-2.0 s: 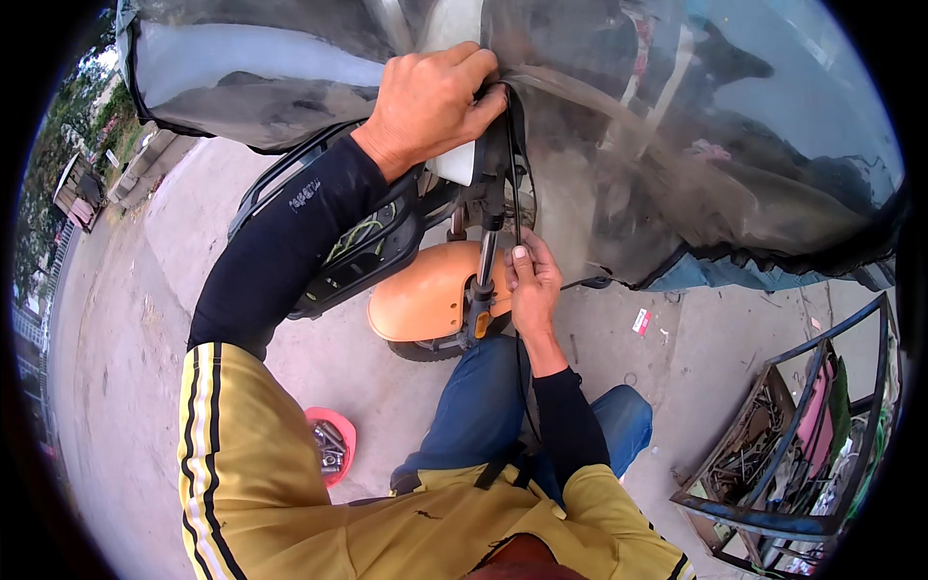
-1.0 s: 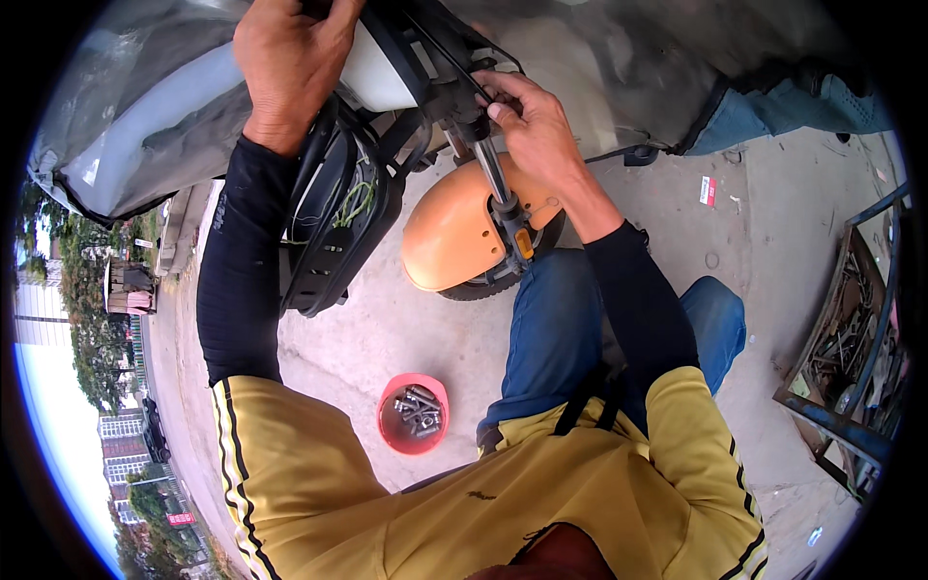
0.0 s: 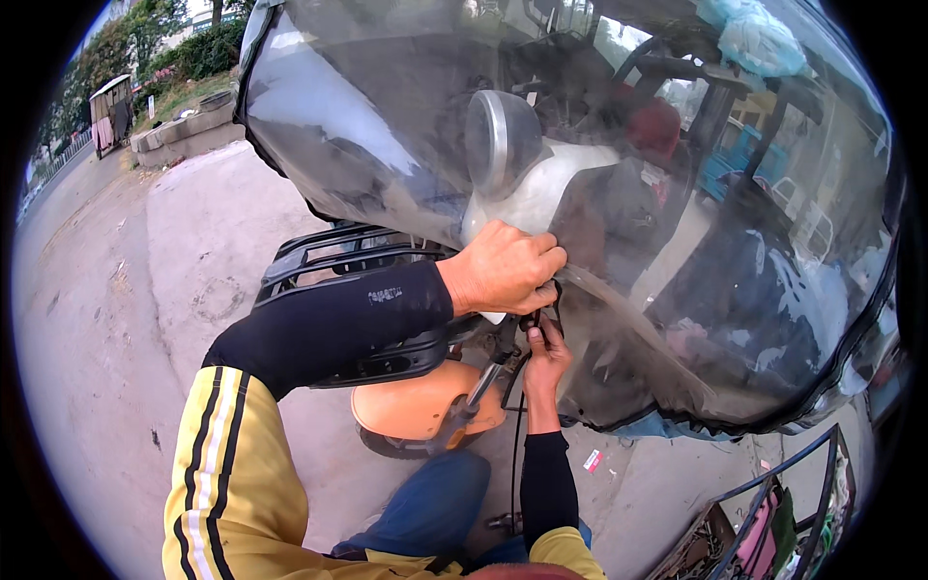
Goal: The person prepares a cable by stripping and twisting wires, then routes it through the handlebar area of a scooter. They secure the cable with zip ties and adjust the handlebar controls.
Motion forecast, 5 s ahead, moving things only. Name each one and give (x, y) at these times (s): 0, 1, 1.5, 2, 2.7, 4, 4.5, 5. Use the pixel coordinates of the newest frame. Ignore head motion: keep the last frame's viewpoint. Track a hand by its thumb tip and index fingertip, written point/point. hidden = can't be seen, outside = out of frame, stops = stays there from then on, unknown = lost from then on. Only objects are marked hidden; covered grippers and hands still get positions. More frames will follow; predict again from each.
long black cable: (525, 362) (535, 343) (538, 346) (574, 376) (615, 382) (551, 354) (572, 346) (559, 311)
clear plastic rain cover: (594, 203) (605, 221) (623, 260) (633, 325) (648, 333) (616, 338) (629, 333) (626, 333)
left hand: (543, 282)/(536, 264) (542, 278)/(536, 262) (555, 250)/(557, 241) (582, 227)/(591, 217) (529, 306)/(526, 288) (578, 269)/(577, 257) (596, 281)/(594, 264) (595, 262)/(602, 242)
right hand: (529, 330)/(533, 315) (531, 336)/(530, 324) (543, 348)/(544, 339) (573, 376)/(574, 365) (634, 343)/(628, 327) (549, 357)/(547, 348) (573, 352)/(577, 342) (559, 314)/(556, 306)

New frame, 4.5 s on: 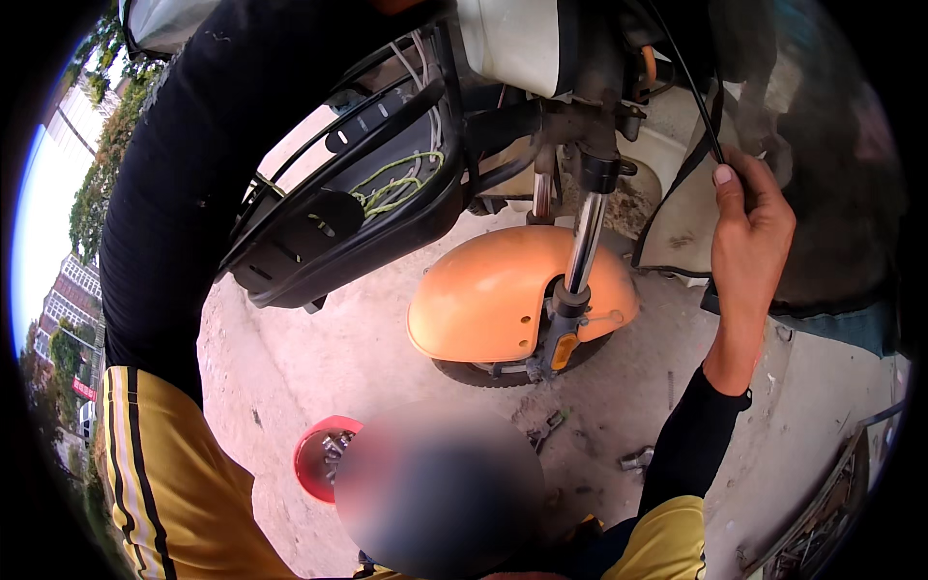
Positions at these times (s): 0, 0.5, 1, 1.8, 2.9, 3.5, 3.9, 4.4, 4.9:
long black cable: (719, 159) (679, 113) (669, 177) (690, 269) (653, 224) (615, 283) (600, 297) (620, 305) (687, 288)
clear plastic rain cover: (805, 109) (798, 117) outside outside outside stops
right hand: (725, 168)/(724, 153) (681, 116)/(672, 107) (675, 124)/(660, 112) (672, 133)/(672, 118) (647, 143)/(639, 120) (616, 139)/(614, 118) (632, 143)/(617, 131) (626, 155)/(635, 131) (686, 186)/(681, 179)

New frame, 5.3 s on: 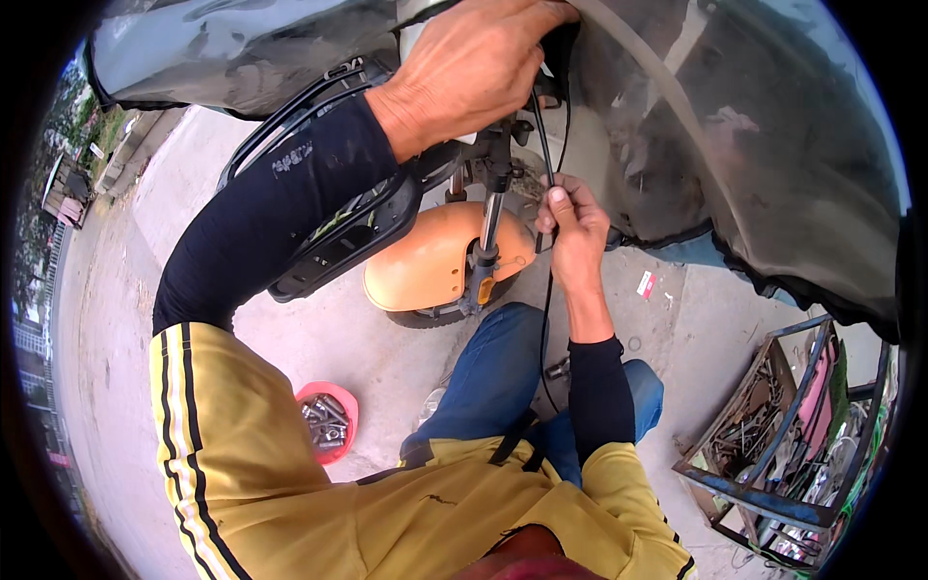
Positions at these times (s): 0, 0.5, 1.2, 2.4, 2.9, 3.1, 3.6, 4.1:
long black cable: (554, 203) (656, 172) (581, 186) (487, 133) (490, 124) (482, 124) (528, 180) (522, 203)
clear plastic rain cover: (667, 94) (693, 138) (609, 82) (521, 30) outside outside outside outside
left hand: (533, 39)/(567, 12) (512, 3)/outside (483, 7)/outside (478, 7)/outside (475, 34)/(498, 9) (480, 45)/(514, 17) (523, 64)/(556, 23) (532, 78)/(561, 32)
right hand: (552, 192)/(543, 187) (658, 170)/(657, 161) (587, 194)/(577, 182) (487, 149)/(478, 139) (495, 133)/(488, 118) (484, 127)/(478, 111) (514, 134)/(504, 124) (514, 125)/(505, 114)

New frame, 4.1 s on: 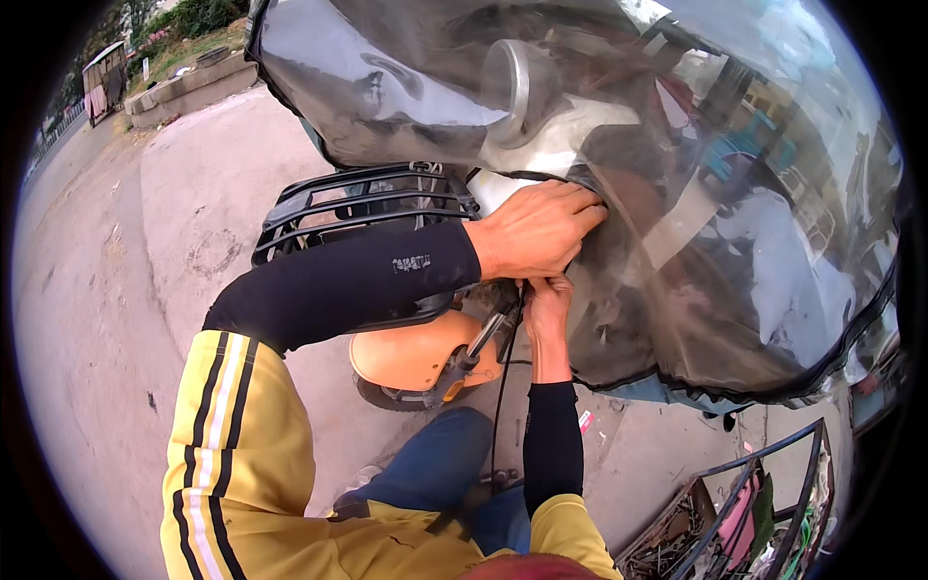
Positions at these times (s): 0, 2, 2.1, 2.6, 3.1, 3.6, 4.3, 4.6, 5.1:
long black cable: (516, 326) (516, 341) (516, 342) (521, 341) (519, 345) (518, 352) (519, 409) (509, 367) (503, 357)
left hand: (567, 240)/(599, 212) (568, 256)/(575, 238) (567, 256)/(575, 238) (567, 255)/(578, 236) (572, 253)/(579, 235) (569, 253)/(579, 230) stops
right hand: (531, 265)/(527, 254) (544, 223)/(552, 214) (546, 224)/(553, 215) (539, 241)/(549, 232) (537, 234)/(550, 226) (544, 250)/(541, 251) (527, 267)/(532, 274) (523, 266)/(532, 267) (520, 256)/(530, 255)

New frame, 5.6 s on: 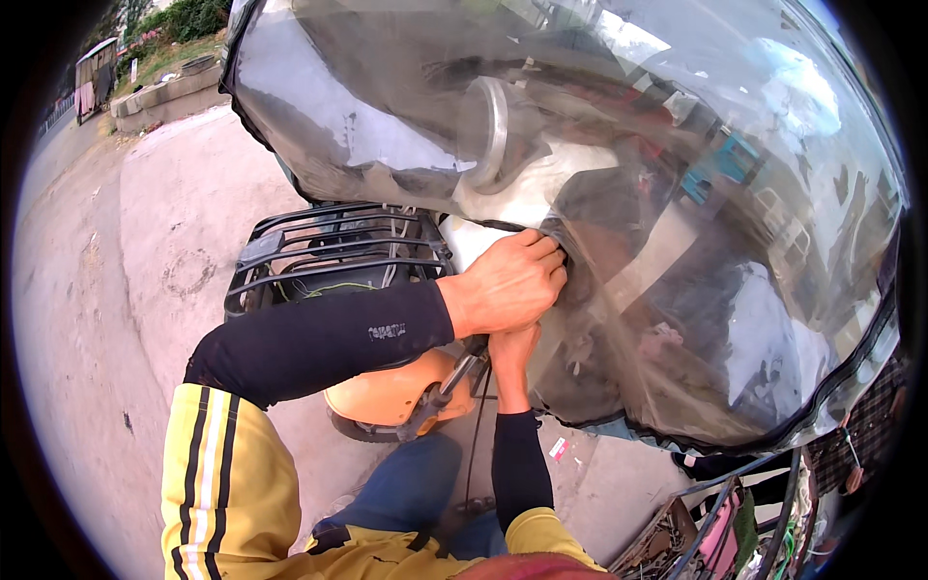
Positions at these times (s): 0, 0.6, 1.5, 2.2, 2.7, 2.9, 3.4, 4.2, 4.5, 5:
long black cable: (484, 391) (493, 384) (489, 375) (482, 458) (489, 484) (489, 484) (489, 484) hidden hidden hidden
clear plastic rain cover: (602, 188) (588, 204) (650, 342) (635, 217) (630, 151) stops
left hand: (536, 298)/(551, 271) (538, 297)/(549, 275) (532, 283)/(548, 268) (496, 250)/(498, 233) (444, 280)/(454, 262) (415, 344)/(430, 325) (340, 563)/(336, 549) outside (681, 542)/(667, 540) (756, 310)/(743, 300)
right hand: (495, 302)/(505, 298) (497, 286)/(512, 283) (500, 364)/(508, 348) (495, 475)/(490, 479) (435, 547)/(432, 541) outside outside (810, 255)/(799, 236) (786, 273)/(779, 262) (726, 223)/(717, 218)

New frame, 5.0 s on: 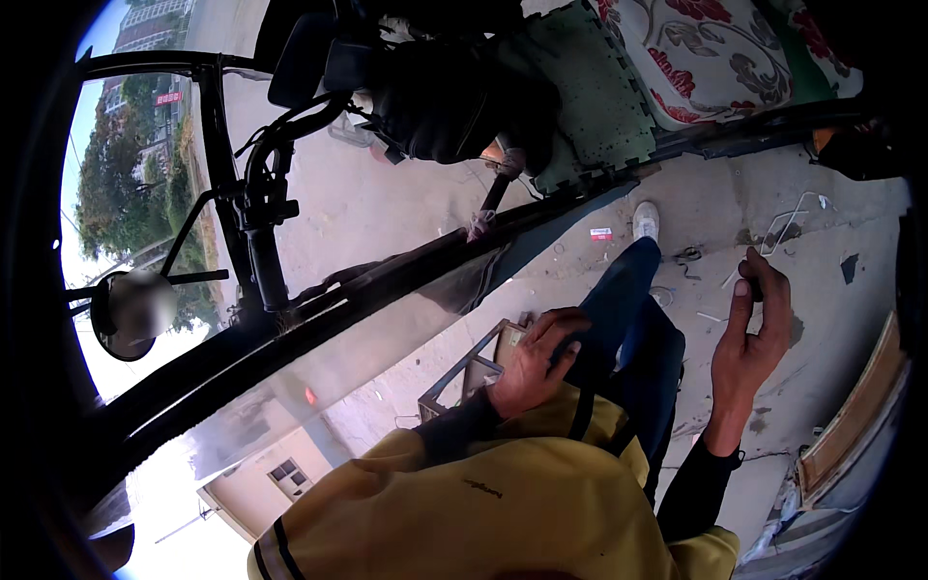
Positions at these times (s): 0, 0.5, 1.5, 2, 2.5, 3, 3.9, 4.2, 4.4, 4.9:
black scooter handlebar: (341, 80) (341, 80) (341, 80) (341, 80) (381, 88) (420, 123) (416, 73) (367, 71) (372, 68) (427, 111)
left hand: (570, 348)/(580, 324) (503, 161)/(439, 126) (431, 148)/(374, 159) (346, 80)/(296, 103) (255, 212)/(225, 257) (305, 272)/(313, 324) (498, 218)/(448, 242) (369, 280)/(344, 286) (338, 284)/(294, 303) (308, 280)/(270, 290)
right hand: (748, 282)/(748, 252) (744, 61)/(731, 35) (621, 11)/outside (637, 27)/(637, 1) (642, 31)/(650, 7) (634, 21)/outside (627, 7)/outside (628, 6)/outside (628, 6)/outside (629, 16)/outside

